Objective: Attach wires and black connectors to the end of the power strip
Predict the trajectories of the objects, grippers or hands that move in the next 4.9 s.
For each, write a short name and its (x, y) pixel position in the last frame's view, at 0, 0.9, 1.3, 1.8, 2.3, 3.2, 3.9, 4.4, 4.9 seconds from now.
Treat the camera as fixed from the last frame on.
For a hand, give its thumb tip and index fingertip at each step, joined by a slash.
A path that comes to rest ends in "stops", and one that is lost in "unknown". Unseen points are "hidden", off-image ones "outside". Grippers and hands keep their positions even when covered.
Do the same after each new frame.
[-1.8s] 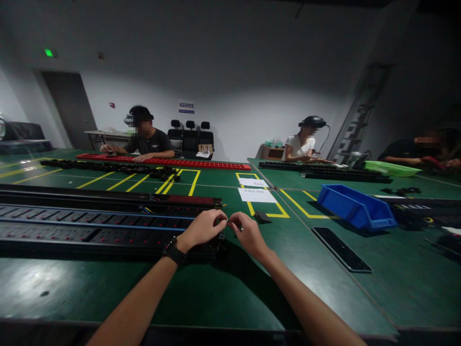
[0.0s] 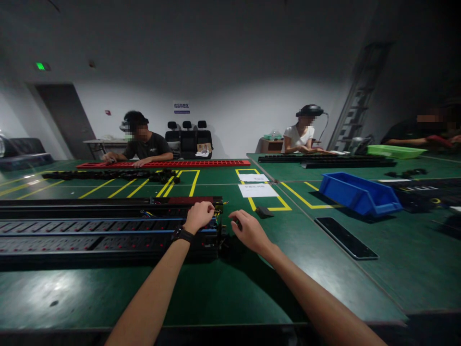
flat black end cap: (264, 212) (264, 212) (264, 212) (264, 212) (264, 212) (264, 212) (261, 213) (241, 204) (223, 214)
black connector block: (237, 222) (237, 223) (238, 222) (240, 220) (240, 220) (245, 228) (246, 231) (246, 231) hidden
right hand: (234, 223)/(230, 220) (234, 224)/(229, 222) (236, 222)/(232, 219) (238, 220)/(234, 217) (239, 220)/(235, 215) (246, 222)/(253, 227) (266, 208)/(269, 207) (249, 206)/(247, 204) (230, 217)/(226, 214)

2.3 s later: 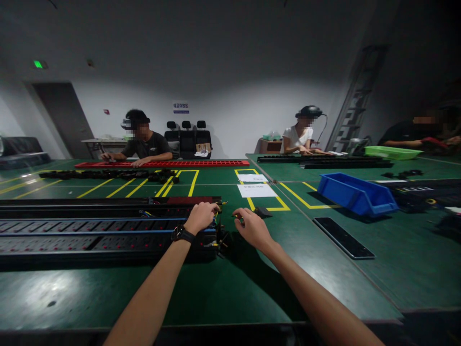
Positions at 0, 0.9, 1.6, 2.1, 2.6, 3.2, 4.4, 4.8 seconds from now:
flat black end cap: (262, 212) (262, 212) (260, 213) (240, 204) (222, 214) (221, 216) (221, 221) (222, 222)
black connector block: (239, 220) (244, 228) stops
right hand: (238, 220)/(234, 215) (245, 222)/(252, 227) (265, 208)/(268, 207) (248, 206)/(246, 204) (229, 217)/(225, 214) (227, 220)/(222, 214) (230, 222)/(217, 210) (232, 224)/(217, 213)

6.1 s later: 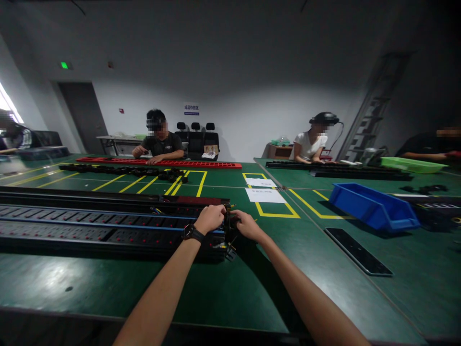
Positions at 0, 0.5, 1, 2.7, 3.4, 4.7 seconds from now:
short yellow wire: (254, 220) (254, 220) (246, 217) (238, 211) stops
right hand: (239, 223)/(228, 215) (263, 212)/(259, 212) (242, 220)/(241, 216) unknown

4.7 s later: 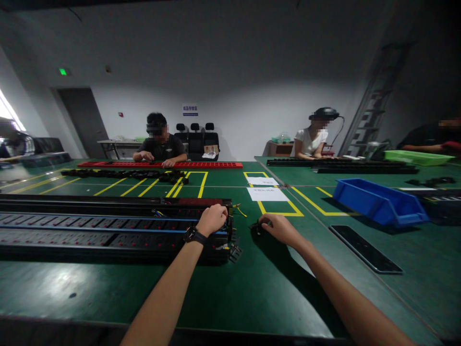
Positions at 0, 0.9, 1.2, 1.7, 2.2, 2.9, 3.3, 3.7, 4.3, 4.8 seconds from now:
black connector block: (258, 229) (264, 222) (265, 222) (265, 221) stops
right hand: (264, 225)/(259, 223) (270, 224)/(266, 227) (270, 227)/(268, 229) (263, 225)/(265, 226) stops

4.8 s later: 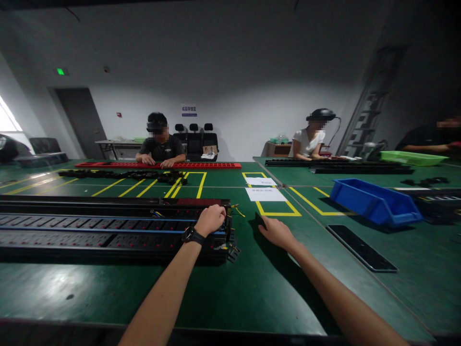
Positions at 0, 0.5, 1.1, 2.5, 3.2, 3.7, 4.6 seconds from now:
black connector block: (259, 220) (260, 220) (258, 219) (238, 208) stops
right hand: (261, 226)/(261, 224) (261, 226)/(261, 224) (260, 224)/(259, 223) (235, 211)/(235, 207) stops

